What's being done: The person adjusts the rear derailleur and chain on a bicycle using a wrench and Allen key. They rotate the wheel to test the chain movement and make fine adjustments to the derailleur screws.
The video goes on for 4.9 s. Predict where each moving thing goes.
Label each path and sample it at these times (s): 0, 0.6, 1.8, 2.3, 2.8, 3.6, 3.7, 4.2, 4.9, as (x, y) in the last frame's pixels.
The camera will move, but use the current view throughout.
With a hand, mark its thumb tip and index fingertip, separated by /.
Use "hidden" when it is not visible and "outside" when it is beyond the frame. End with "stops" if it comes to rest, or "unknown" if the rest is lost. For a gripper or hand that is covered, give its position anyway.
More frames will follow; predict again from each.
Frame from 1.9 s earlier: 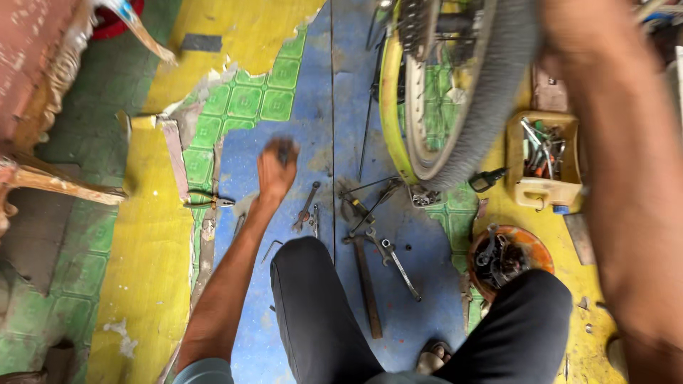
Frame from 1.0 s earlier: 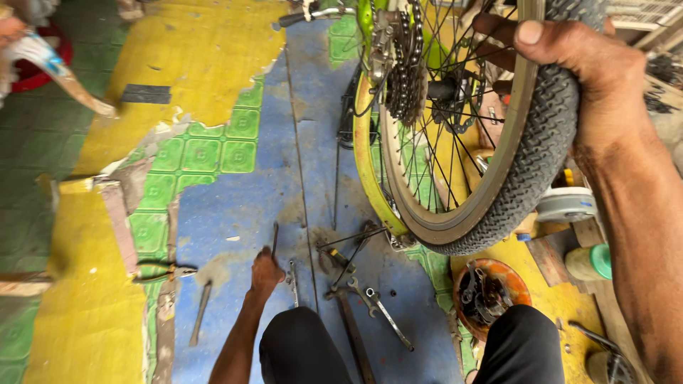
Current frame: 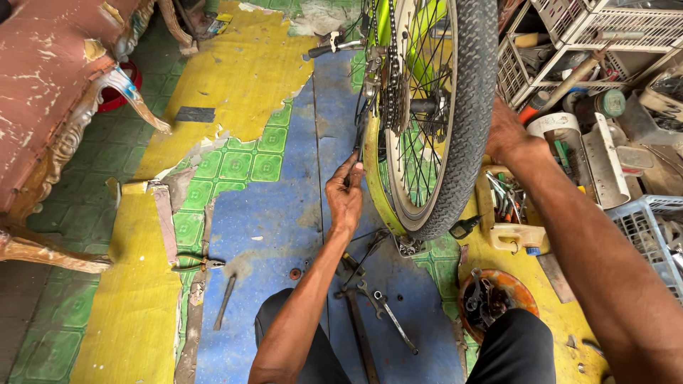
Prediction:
dark metal wrench: (357, 144) (360, 139) (374, 137) (395, 132) (393, 139) (371, 124) (369, 124) (371, 133) (369, 143)
left hand: (361, 165)/(357, 153) (358, 156)/(355, 142) (360, 149)/(363, 142) (368, 150)/(373, 146) (373, 153)/(369, 140) (366, 135)/(363, 120) (366, 134)/(364, 119) (368, 145)/(368, 129) (360, 156)/(364, 149)
right hand: (455, 129)/(456, 103) (463, 119)/(469, 115) (460, 115)/(467, 117) (475, 117)/(464, 105) (475, 119)/(467, 104) (459, 115)/(459, 115) (459, 116)/(462, 120) (459, 125)/(465, 116) (458, 124)/(468, 120)

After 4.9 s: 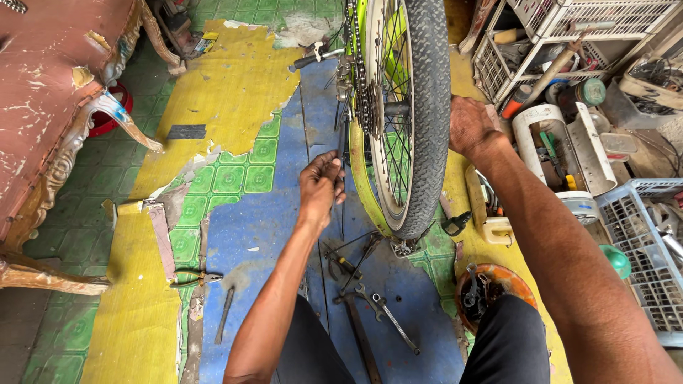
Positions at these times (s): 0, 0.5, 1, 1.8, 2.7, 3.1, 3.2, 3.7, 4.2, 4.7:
dark metal wrench: (341, 147) (341, 142) (345, 153) (350, 148) (351, 148) (348, 136) (348, 136) (333, 158) (345, 142) (347, 150)
left hand: (338, 160)/(342, 154) (343, 148)/(341, 134) (339, 152)/(347, 148) (350, 150)/(346, 137) (346, 154)/(345, 145) (349, 146)/(345, 133) (349, 144)/(346, 132) (332, 145)/(341, 147) (343, 154)/(344, 143) (344, 151)/(348, 142)
right hand: (433, 123)/(443, 119) (433, 122)/(439, 116) (433, 121)/(438, 113) (438, 113)/(434, 106) (433, 118)/(431, 108) (433, 118)/(434, 116) (432, 118)/(433, 114) (433, 122)/(440, 113) (431, 123)/(436, 112) (431, 118)/(433, 109)

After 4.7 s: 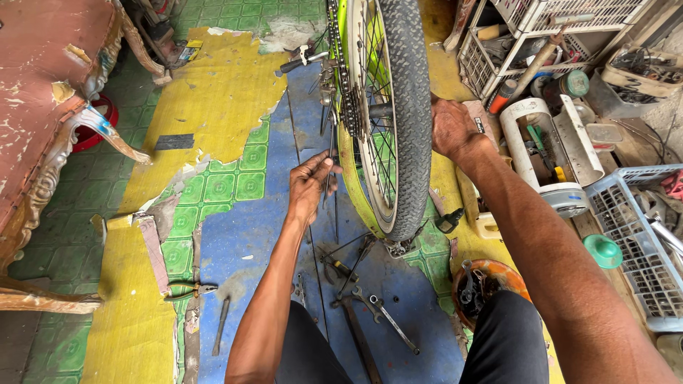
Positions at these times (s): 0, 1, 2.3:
dark metal wrench: (331, 156) (295, 236) (309, 287)
left hand: (330, 156)/(334, 147) (302, 239)/(302, 238) (333, 73)/(333, 94)
right hand: (416, 119)/(417, 109) (417, 121)/(424, 113) (392, 113)/(407, 79)

